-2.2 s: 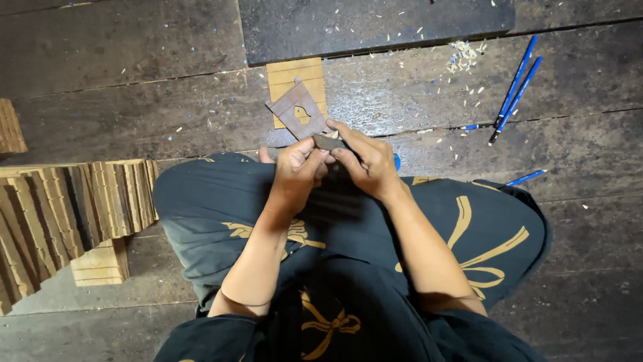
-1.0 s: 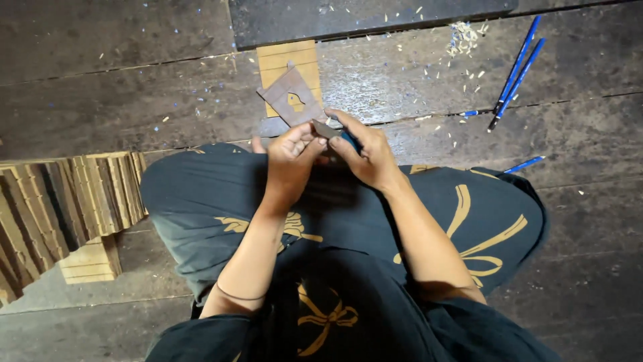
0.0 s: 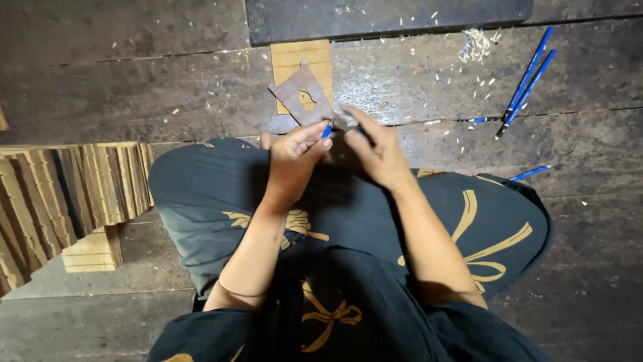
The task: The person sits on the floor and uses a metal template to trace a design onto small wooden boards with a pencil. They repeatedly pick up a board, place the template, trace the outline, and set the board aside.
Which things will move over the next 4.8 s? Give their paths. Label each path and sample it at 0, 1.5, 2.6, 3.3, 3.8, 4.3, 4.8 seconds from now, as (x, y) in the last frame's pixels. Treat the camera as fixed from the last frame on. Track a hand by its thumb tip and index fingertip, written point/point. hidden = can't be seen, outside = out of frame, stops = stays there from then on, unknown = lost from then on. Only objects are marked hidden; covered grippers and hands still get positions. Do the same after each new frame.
blue pencil with black end: (327, 133) (323, 126) (332, 128) (326, 126) (322, 124) (318, 130) (314, 135)
blue utility knife: (364, 136) (385, 121) (369, 129) (362, 139) (369, 126) (352, 140) (415, 104)
left hand: (329, 143)/(326, 127) (321, 136)/(322, 119) (333, 133)/(333, 122) (333, 138)/(335, 133) (319, 131)/(325, 118) (327, 135)/(335, 135) (310, 142)/(319, 132)
right hand: (349, 131)/(344, 106) (371, 116)/(367, 92) (351, 126)/(340, 105) (341, 133)/(334, 112) (354, 121)/(346, 97) (332, 137)/(325, 111) (398, 96)/(390, 78)

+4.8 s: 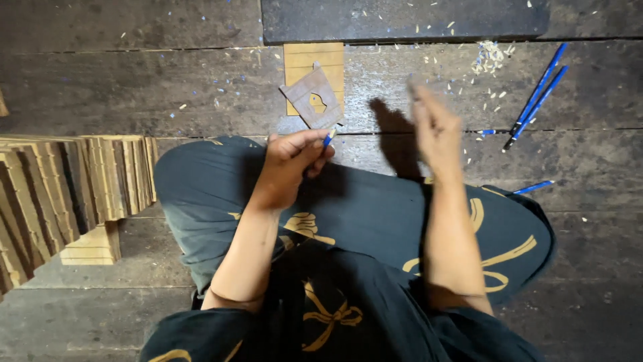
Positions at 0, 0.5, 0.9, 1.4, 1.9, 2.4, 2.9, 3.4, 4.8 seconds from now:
blue pencil with black end: (328, 142) (327, 139) (326, 137) (300, 143) (303, 145) (304, 142) (328, 131) (397, 116) hidden
blue utility knife: (430, 116) (363, 147) (429, 130) (412, 124) stops
template with cutout: (312, 99) (312, 99) (312, 99) (312, 99) (312, 99) (312, 99) (312, 99) (315, 103) (315, 82)
short blue pencil: (533, 187) (533, 187) (533, 187) (533, 162) (533, 148) (503, 107) (509, 125) stops
left hand: (323, 148)/(332, 138) (341, 145)/(341, 155) (326, 142)/(332, 129) (304, 128)/(305, 116) (307, 128)/(309, 117) (308, 127)/(309, 114) (320, 118)/(314, 102) (313, 135)/(297, 89) (309, 116)/(296, 74)
right hand: (415, 107)/(407, 89) (343, 144)/(338, 120) (404, 109)/(410, 92) (540, 174)/(552, 177) (521, 154)/(531, 148) (498, 111)/(516, 95) (325, 152)/(322, 133) (391, 120)/(397, 109) (321, 116)/(332, 93)

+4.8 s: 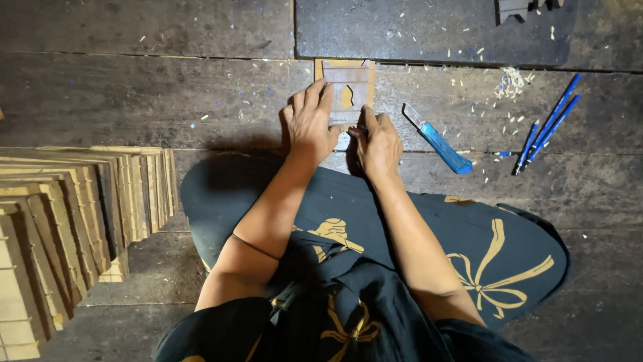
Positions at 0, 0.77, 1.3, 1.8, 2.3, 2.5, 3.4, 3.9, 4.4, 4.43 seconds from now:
blue pencil with black end: hidden hidden hidden hidden (418, 188) (413, 185) (407, 148) (443, 153) (433, 120) (436, 120)
tiny blue pencil stub: (504, 154) hidden hidden (499, 145) (405, 131) (394, 128) hidden hidden hidden hidden
left hand: (339, 130)/(330, 87) (349, 130)/(343, 94) stops
right hand: (352, 131)/(365, 109) (493, 151)/(497, 149) (501, 156)/(519, 156) (483, 142)/(489, 141) (401, 135)/(400, 138) (392, 131)/(391, 135) (411, 80)/(402, 84) (455, 133)/(428, 137) (418, 132)/(445, 118) (421, 131)/(452, 114)

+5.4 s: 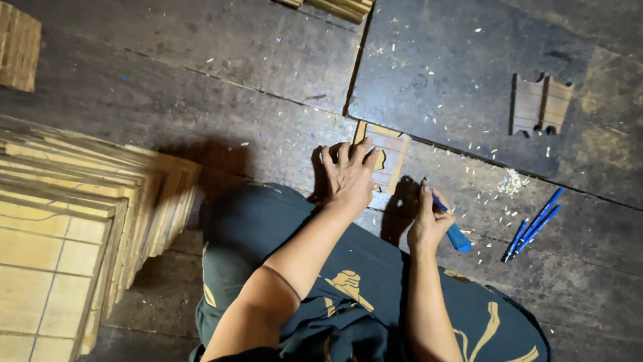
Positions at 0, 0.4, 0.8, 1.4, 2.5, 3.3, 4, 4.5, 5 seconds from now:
blue pencil with black end: (437, 201) (432, 195) (435, 181) (442, 185) (418, 208) (423, 197) (379, 181) hidden hidden
template with cutout: (380, 158) (384, 159) (386, 159) (386, 159) (386, 160) (389, 159) (384, 158) (393, 153) (386, 160)
left hand: (373, 185)/(375, 152) (375, 186)/(378, 153) (376, 186)/(382, 154) (375, 187)/(383, 154) (376, 186)/(385, 155) (377, 186)/(386, 155) (371, 147)/(385, 112) (374, 133)/(419, 69) (378, 143)/(423, 73)
right hand: (427, 188)/(425, 187) (425, 185)/(429, 182) (431, 174)/(436, 170) (428, 199)/(443, 172) (406, 197)/(410, 194) (408, 187)/(412, 185) (376, 195)/(377, 181) (354, 171)/(363, 141) (364, 210)/(361, 202)

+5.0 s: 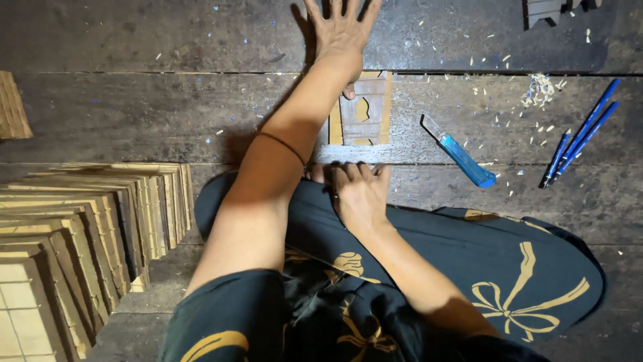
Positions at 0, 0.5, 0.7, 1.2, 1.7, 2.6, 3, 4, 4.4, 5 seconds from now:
blue pencil with black end: hidden hidden hidden (373, 185) (364, 174) (358, 174) (372, 176) (372, 131) (383, 137) (390, 111)
left hand: (348, 93)/outside (330, 63)/outside (345, 90)/outside (334, 119)/(341, 120) (338, 138)/(345, 114) (338, 138)/(347, 110) (338, 135)/(346, 109) (338, 123)/(346, 112) (336, 126)/(346, 116) (340, 118)/(349, 115)
right hand: (340, 173)/(335, 166) (329, 116)/(331, 107) (321, 156)/(332, 134) (366, 177)/(364, 167) (358, 168)/(352, 157) (355, 170)/(351, 159) (369, 168)/(366, 158) (365, 124)/(361, 118) (366, 129)/(363, 127) (370, 116)/(373, 122)

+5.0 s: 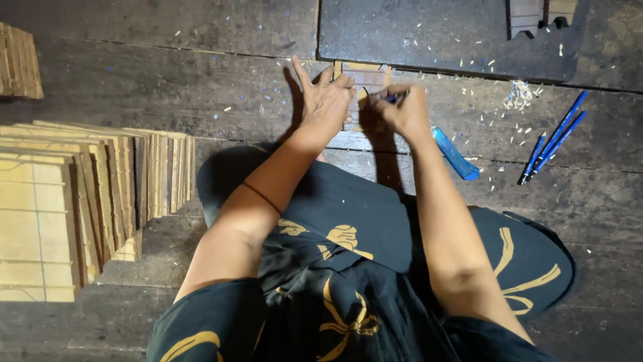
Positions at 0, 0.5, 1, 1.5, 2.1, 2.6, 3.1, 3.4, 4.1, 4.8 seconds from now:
blue pencil with black end: (392, 99) (368, 119) (366, 99) (367, 104) (371, 81) (374, 60) (385, 74) (388, 64) (383, 52) hidden
left hand: (344, 107)/(353, 105) (350, 118)/(352, 97) (342, 106)/(355, 96) (344, 101)/(353, 98) (343, 102)/(355, 97) (344, 118)/(354, 99) (344, 116)/(353, 94) (345, 115)/(351, 93) (344, 111)/(351, 95) (321, 95)/(334, 81)
right hand: (374, 102)/(376, 108) (360, 115)/(360, 105) (353, 107)/(355, 104) (349, 108)/(349, 110) (351, 108)/(352, 108) (374, 85)/(375, 76) (374, 85)/(386, 75) (370, 61)/(374, 60) (369, 60)/(367, 62) (353, 122)/(386, 93)

